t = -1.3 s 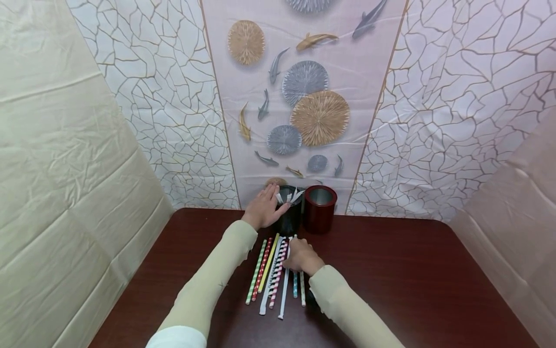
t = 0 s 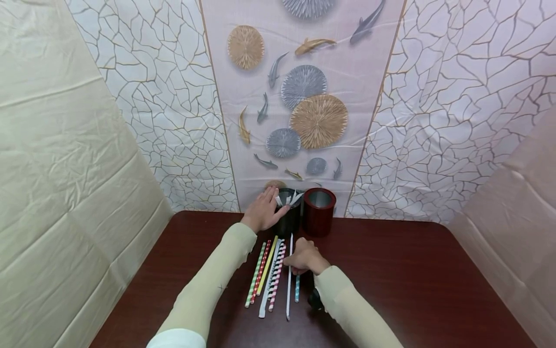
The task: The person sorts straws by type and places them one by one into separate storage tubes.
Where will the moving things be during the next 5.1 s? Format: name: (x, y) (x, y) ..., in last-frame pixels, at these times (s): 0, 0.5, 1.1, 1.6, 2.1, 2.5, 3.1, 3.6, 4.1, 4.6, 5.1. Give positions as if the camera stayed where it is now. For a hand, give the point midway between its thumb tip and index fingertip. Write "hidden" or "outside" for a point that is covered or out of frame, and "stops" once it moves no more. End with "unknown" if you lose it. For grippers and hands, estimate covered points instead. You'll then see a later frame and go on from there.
thin white wrapped straw: (289, 277) (295, 275) (305, 263) (314, 242) (314, 203) (307, 172) (303, 141) (300, 146) (293, 163) hidden hidden
right hand: (293, 261) (299, 261) (308, 253) (317, 234) (317, 195) (314, 168) (309, 141) (306, 147) (297, 163) stops

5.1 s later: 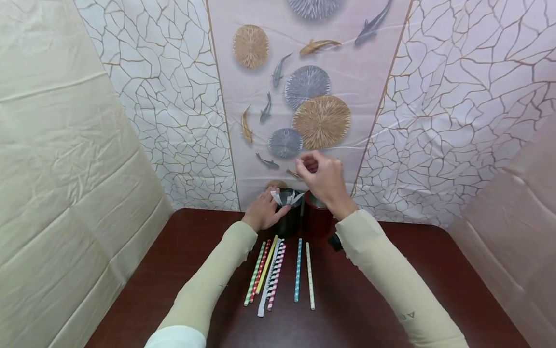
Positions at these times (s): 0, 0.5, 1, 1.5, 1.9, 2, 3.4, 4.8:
wide white wrapped straw: (269, 278) (269, 278) (269, 278) (269, 278) (269, 278) (269, 278) (271, 277) (304, 263)
right hand: (303, 161) (298, 193) (291, 240) (281, 256) (280, 259) (280, 259) (282, 257) (309, 243)

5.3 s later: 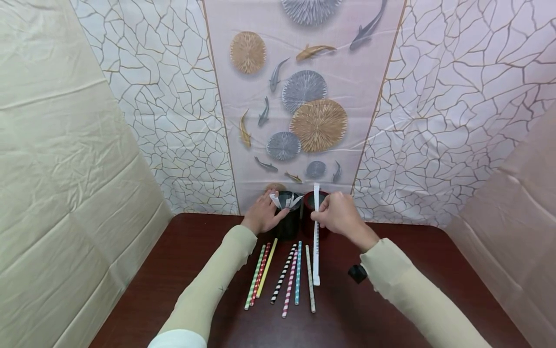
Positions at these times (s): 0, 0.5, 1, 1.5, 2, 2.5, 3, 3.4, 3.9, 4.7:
wide white wrapped straw: (316, 234) (320, 187) (319, 157) (305, 154) (292, 169) (283, 188) hidden hidden hidden hidden
right hand: (320, 216) (330, 174) (327, 148) (312, 151) (300, 164) (291, 173) (304, 165) (324, 166) (331, 186) (328, 199)

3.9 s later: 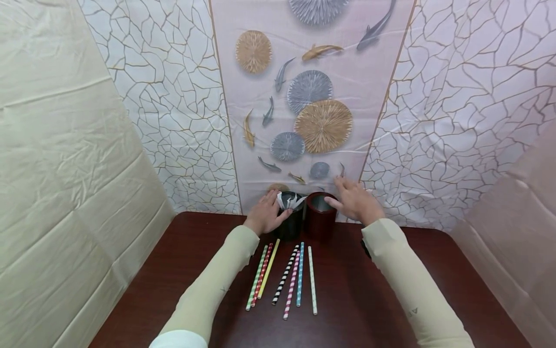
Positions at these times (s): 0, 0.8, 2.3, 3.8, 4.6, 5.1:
green and white striped straw: (257, 277) (257, 277) (257, 277) (256, 275) (257, 266) (257, 248)
left hand: (291, 202) (290, 203) (260, 247) (266, 260) (266, 250) (266, 231)
right hand: (335, 187) (332, 201) unknown

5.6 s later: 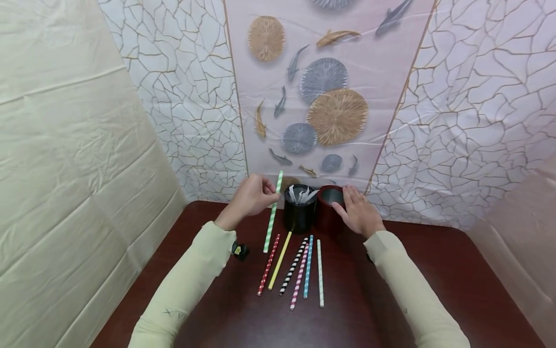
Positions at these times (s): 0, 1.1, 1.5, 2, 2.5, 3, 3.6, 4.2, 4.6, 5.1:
green and white striped straw: (273, 212) (332, 162) (330, 164) (330, 174) (330, 187) stops
left hand: (282, 195) (339, 150) (336, 156) (334, 167) (324, 162) (301, 172) (281, 215) (278, 246) (277, 252) (283, 248)

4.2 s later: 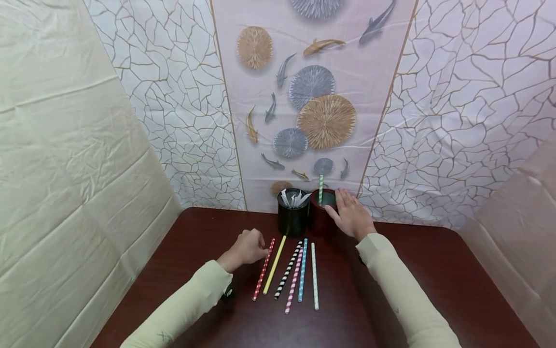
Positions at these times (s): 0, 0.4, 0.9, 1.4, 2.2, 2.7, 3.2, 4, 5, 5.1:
red straw with white pattern: (264, 270) (263, 269) (266, 269) (267, 270) (264, 255) (264, 239) (274, 207) (299, 166) (316, 171) (317, 174)
left hand: (272, 250) (271, 256) (277, 251) (279, 249) (274, 234) (275, 217) (280, 185) (299, 144) (317, 160) (319, 163)

